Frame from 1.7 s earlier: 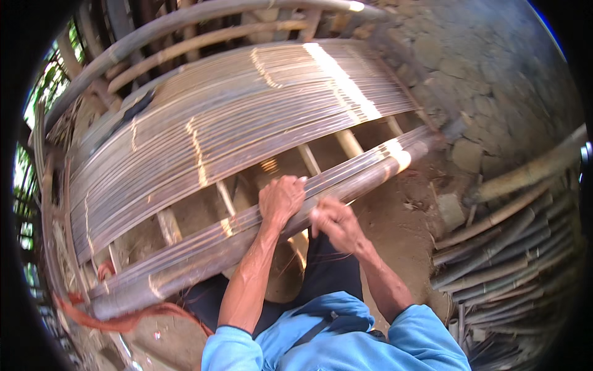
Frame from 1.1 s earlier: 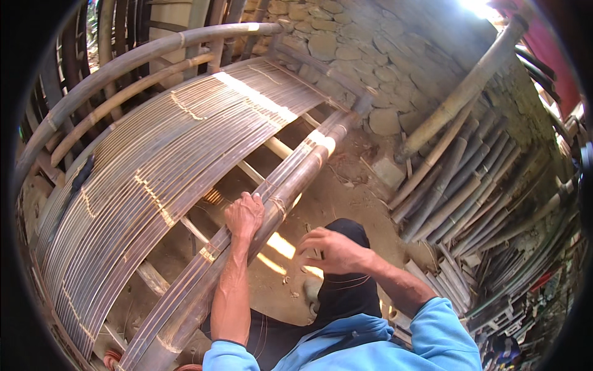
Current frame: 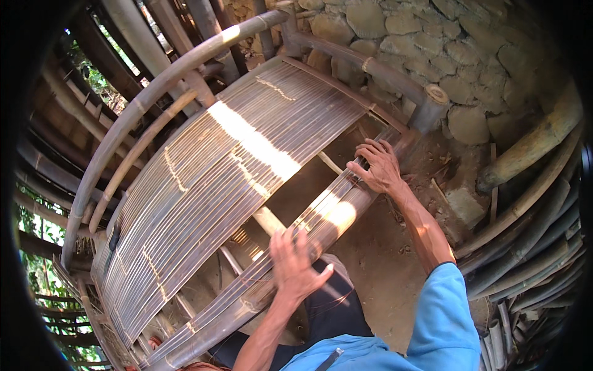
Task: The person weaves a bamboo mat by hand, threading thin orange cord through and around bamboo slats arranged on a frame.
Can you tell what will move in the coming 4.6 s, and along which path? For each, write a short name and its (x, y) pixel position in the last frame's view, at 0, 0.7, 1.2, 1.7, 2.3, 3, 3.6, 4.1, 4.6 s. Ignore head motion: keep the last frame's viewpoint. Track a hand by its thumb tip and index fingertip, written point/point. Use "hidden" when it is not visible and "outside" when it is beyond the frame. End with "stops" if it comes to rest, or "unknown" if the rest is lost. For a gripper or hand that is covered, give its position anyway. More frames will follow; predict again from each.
thin orange cord: (357, 184) (357, 184) (369, 276) (325, 194) (335, 172) (384, 254) (410, 265) (401, 258) (379, 268)
left hand: (329, 266)/(303, 228) (344, 233)/(324, 193) (369, 253)/(371, 242) (302, 205)/(300, 206) (336, 178)/(329, 168) (272, 263)/(272, 258) (291, 328)/(276, 323) (110, 364)/(111, 368) (366, 363)/(382, 319)
right hand: (350, 165)/(360, 153) (357, 200)/(384, 184) (344, 227)/(339, 221) (347, 169)/(342, 161) (344, 173)/(343, 172) (389, 265)/(382, 264) (416, 332)/(405, 331) (416, 250)/(420, 247) (369, 364)/(353, 356)

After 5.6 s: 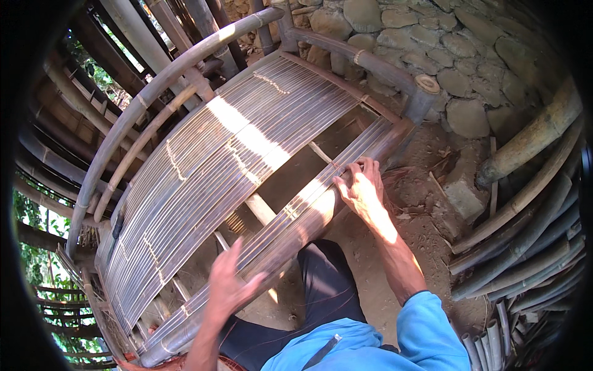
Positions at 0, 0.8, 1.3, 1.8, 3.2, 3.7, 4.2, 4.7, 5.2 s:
thin orange cord: (341, 173) (357, 180) (350, 196) (342, 171) (342, 171) (342, 171) (342, 171) (340, 172) (337, 172)
long thin bamboo slat: (193, 252) (193, 252) (193, 252) (196, 253) (208, 276) stops
left hand: (264, 277)/(240, 241) (335, 213)/(317, 185) (327, 205)/(310, 186) (210, 248)/(203, 248) (211, 279)/(205, 286) (213, 276)/(209, 282) (214, 278)/(210, 281) (217, 276)/(213, 280) (291, 244)/(281, 232)
right hand: (342, 177)/(350, 170) (376, 134)/(365, 147) (344, 216)/(362, 227) (268, 198)/(274, 190) (337, 149)/(351, 150) (339, 144)/(354, 145) (338, 144)/(353, 147) (337, 145)/(351, 140) (334, 184)/(340, 184)

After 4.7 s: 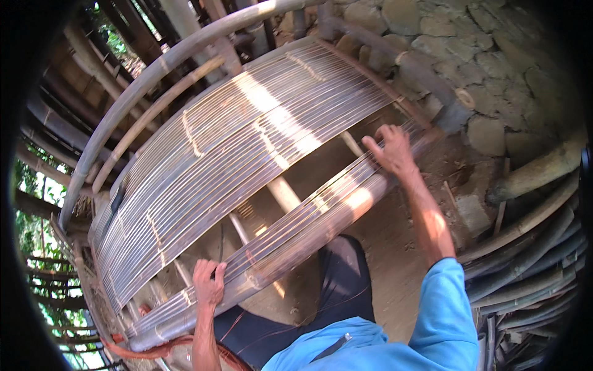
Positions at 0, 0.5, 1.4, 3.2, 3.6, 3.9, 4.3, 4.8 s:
thin orange cord: (372, 169) (369, 169) (344, 147) (363, 166) (365, 171) (368, 161) (374, 163) (367, 181)
left hand: (224, 265)/(220, 270) (316, 239)/(307, 225) (333, 164)/(333, 164) (324, 176)/(326, 181) (331, 177)/(328, 189) (321, 167)/(323, 180) (307, 162)/(320, 169) (333, 174)/(328, 188)
right hand: (367, 140)/(380, 138) (362, 180)/(367, 181) (354, 149)/(347, 145) (400, 170)/(409, 157) (373, 188)/(382, 195) (410, 148)/(394, 164) (419, 151)/(404, 168) (384, 193)/(378, 212)

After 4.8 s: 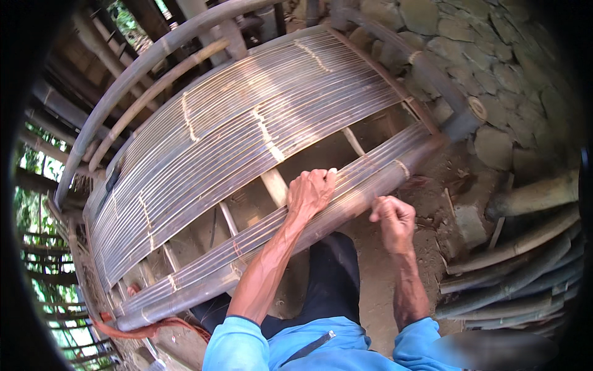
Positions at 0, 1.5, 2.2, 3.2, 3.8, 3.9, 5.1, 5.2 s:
thin orange cord: (366, 184) hidden (360, 172) (360, 172) (360, 172) (360, 172) hidden hidden
thin orange cord: (237, 248) (231, 225) (236, 238) (267, 216) (239, 246) (229, 250) (210, 262) (210, 262)
thin orange cord: hidden hidden hidden (185, 273) (185, 273) (185, 273) (206, 302) (207, 287)
left hand: (333, 171)/(326, 184) (190, 242)/(190, 240) (208, 231)/(208, 225) (236, 236)/(237, 235) (238, 231)/(240, 232) (237, 231)/(239, 233) (181, 288)/(174, 291) (178, 290)/(174, 293)
right hand: (383, 199)/(374, 218) (252, 217)/(249, 204) (357, 205)/(352, 214) (465, 297)/(476, 293) (253, 254)/(265, 259) (241, 262)/(250, 270) (213, 323)/(222, 316) (201, 299)/(207, 293)

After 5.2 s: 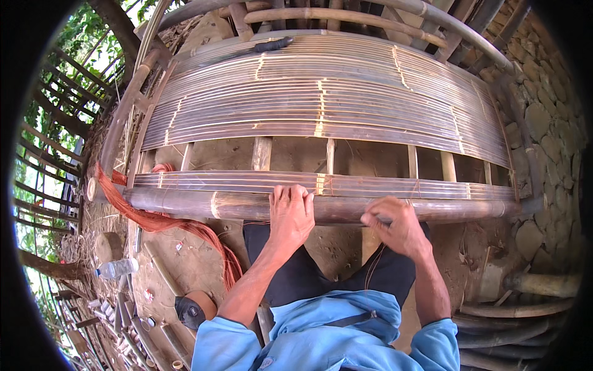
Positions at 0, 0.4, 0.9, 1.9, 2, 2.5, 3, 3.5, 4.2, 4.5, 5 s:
thin orange cord: (332, 213) (282, 188) (323, 169) (294, 183) (278, 198) (263, 217) (339, 182) (287, 220) (316, 207) (306, 193) (306, 193)
thin orange cord: hidden hidden hidden hidden hidden hidden hidden hidden (182, 202) (184, 196) (147, 206)
left hand: (309, 198)/(301, 199) (122, 203)/(123, 203) (308, 160)/(310, 157) (204, 237)/(205, 225) (188, 265)/(189, 256) (153, 292)/(149, 290) (311, 202)/(308, 204) (250, 279)/(253, 295) (191, 216)/(173, 213) (164, 234)/(169, 232) (69, 277)/(69, 273)
right hand: (365, 220)/(371, 218) (372, 178)/(374, 175) (339, 168)/(335, 159) (358, 153)/(357, 153) (347, 155)/(347, 155) (356, 159)/(359, 154) (362, 163)/(364, 161) (317, 207)/(321, 198) (311, 252)/(325, 244) (290, 210)/(297, 205) (220, 168)/(224, 165)

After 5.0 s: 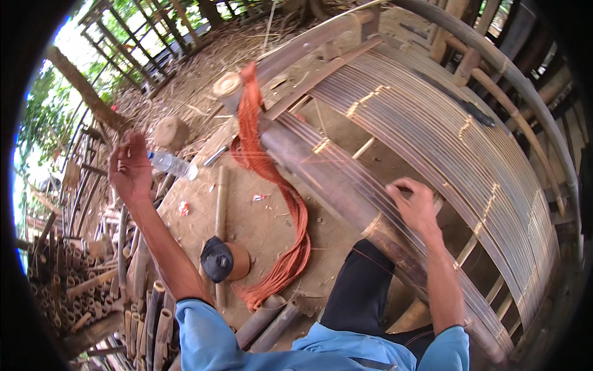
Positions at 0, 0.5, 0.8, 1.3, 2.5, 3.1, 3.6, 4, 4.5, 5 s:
thin orange cord: (301, 165) (360, 155) (345, 160) (355, 156) (354, 154) (302, 182) (340, 174) (317, 170) (325, 161) (325, 161)
left hand: (115, 150)/(118, 147) (350, 141)/(353, 136) (350, 135)/(349, 131) (342, 135)/(341, 134) (287, 134)/(296, 121) (160, 277)/(150, 277) (309, 194)/(306, 197) (245, 219)/(235, 213) (281, 172)/(290, 177) (248, 150)/(247, 170)
right hand: (390, 187)/(392, 185) (362, 160)/(363, 158) (384, 155)/(379, 157) (370, 159)/(369, 160) (402, 155)/(400, 163) (377, 176)/(381, 179) (383, 180)/(387, 190) (382, 179)/(385, 188) (385, 181)/(388, 189) (398, 192)/(402, 194)

